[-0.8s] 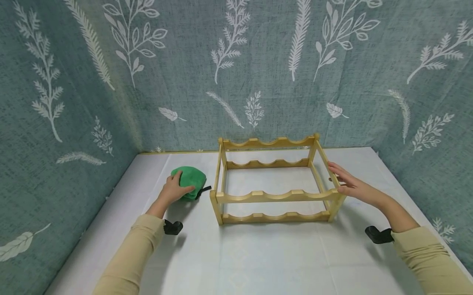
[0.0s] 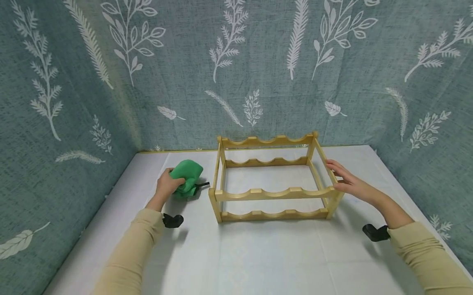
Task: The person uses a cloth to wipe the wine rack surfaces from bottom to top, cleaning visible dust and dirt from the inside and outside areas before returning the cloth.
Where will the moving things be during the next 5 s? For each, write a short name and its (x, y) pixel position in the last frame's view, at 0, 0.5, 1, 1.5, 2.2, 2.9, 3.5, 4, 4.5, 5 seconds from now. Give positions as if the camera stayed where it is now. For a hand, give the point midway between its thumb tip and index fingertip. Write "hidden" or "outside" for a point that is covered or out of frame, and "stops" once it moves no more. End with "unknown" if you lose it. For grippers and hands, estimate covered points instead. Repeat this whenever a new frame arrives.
green cloth: (186, 178) (182, 157) (247, 171) (327, 235) (330, 231) (305, 229) (245, 231) (215, 233) (328, 230) (310, 228)
left hand: (173, 173) (169, 152) (230, 170) (313, 228) (317, 224) (292, 222) (235, 223) (216, 224) (312, 226) (296, 221)

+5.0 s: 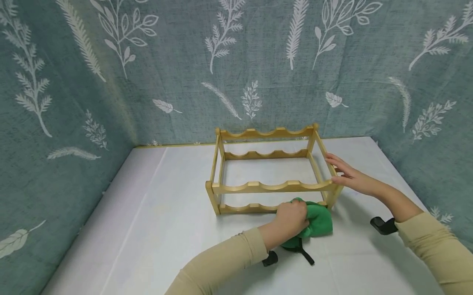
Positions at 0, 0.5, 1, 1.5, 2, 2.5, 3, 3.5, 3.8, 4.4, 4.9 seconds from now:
green cloth: (310, 223) (260, 226) (220, 229) (208, 197) (210, 215) (209, 204) (212, 162) (321, 185) (316, 181) (290, 183) (247, 191)
left hand: (296, 216) (246, 219) (209, 222) (194, 193) (200, 207) (199, 199) (200, 162) (309, 187) (314, 190) (284, 191) (238, 196)

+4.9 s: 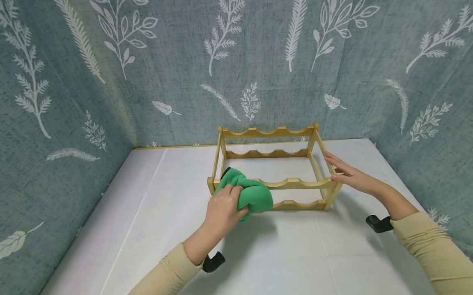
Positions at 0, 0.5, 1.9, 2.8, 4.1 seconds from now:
green cloth: (246, 193) (242, 220) (252, 205) (192, 200) (211, 146)
left hand: (237, 197) (231, 215) (239, 197) (179, 190) (203, 137)

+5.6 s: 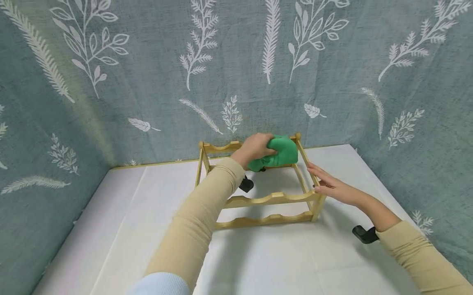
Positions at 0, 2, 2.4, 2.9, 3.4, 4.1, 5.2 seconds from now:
green cloth: (276, 153) (215, 194) (233, 180) (261, 185) (264, 177) (270, 164) hidden
wooden wine rack: (256, 183) (248, 190) (237, 190) stops
left hand: (268, 147) (216, 176) (232, 171) (250, 175) unknown
right hand: (302, 177) (298, 179) (288, 188) (282, 190) stops

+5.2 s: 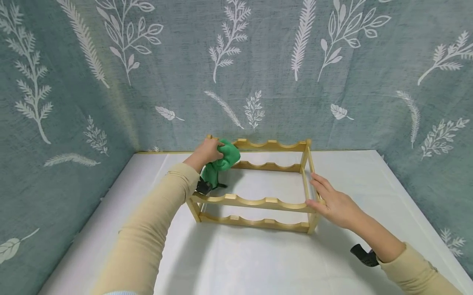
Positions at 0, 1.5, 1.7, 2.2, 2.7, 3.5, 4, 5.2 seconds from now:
green cloth: hidden (213, 144) (196, 133) (193, 148) (174, 156) (169, 170) (170, 174) (167, 182)
wooden wine rack: (254, 184) (252, 185) (252, 185) (253, 185) (261, 183) (283, 194) hidden (270, 186)
right hand: (301, 190) (299, 189) (299, 189) (299, 189) (307, 181) (334, 155) unknown

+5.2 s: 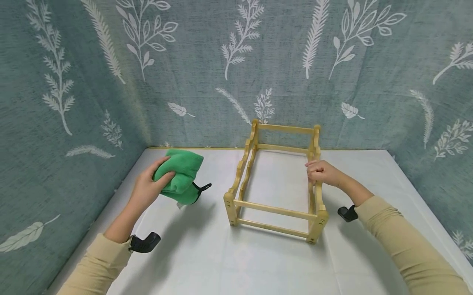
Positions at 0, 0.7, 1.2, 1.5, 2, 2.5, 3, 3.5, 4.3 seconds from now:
green cloth: (180, 175) (190, 179) (206, 190) (221, 195) (305, 231) (312, 242) (316, 243) (311, 241) (270, 239)
left hand: (167, 163) (176, 170) (191, 189) (205, 203) (303, 244) (305, 228) (311, 238) (304, 238) (260, 233)
right hand: (306, 177) (308, 170) (311, 166) (311, 188) (309, 195) stops

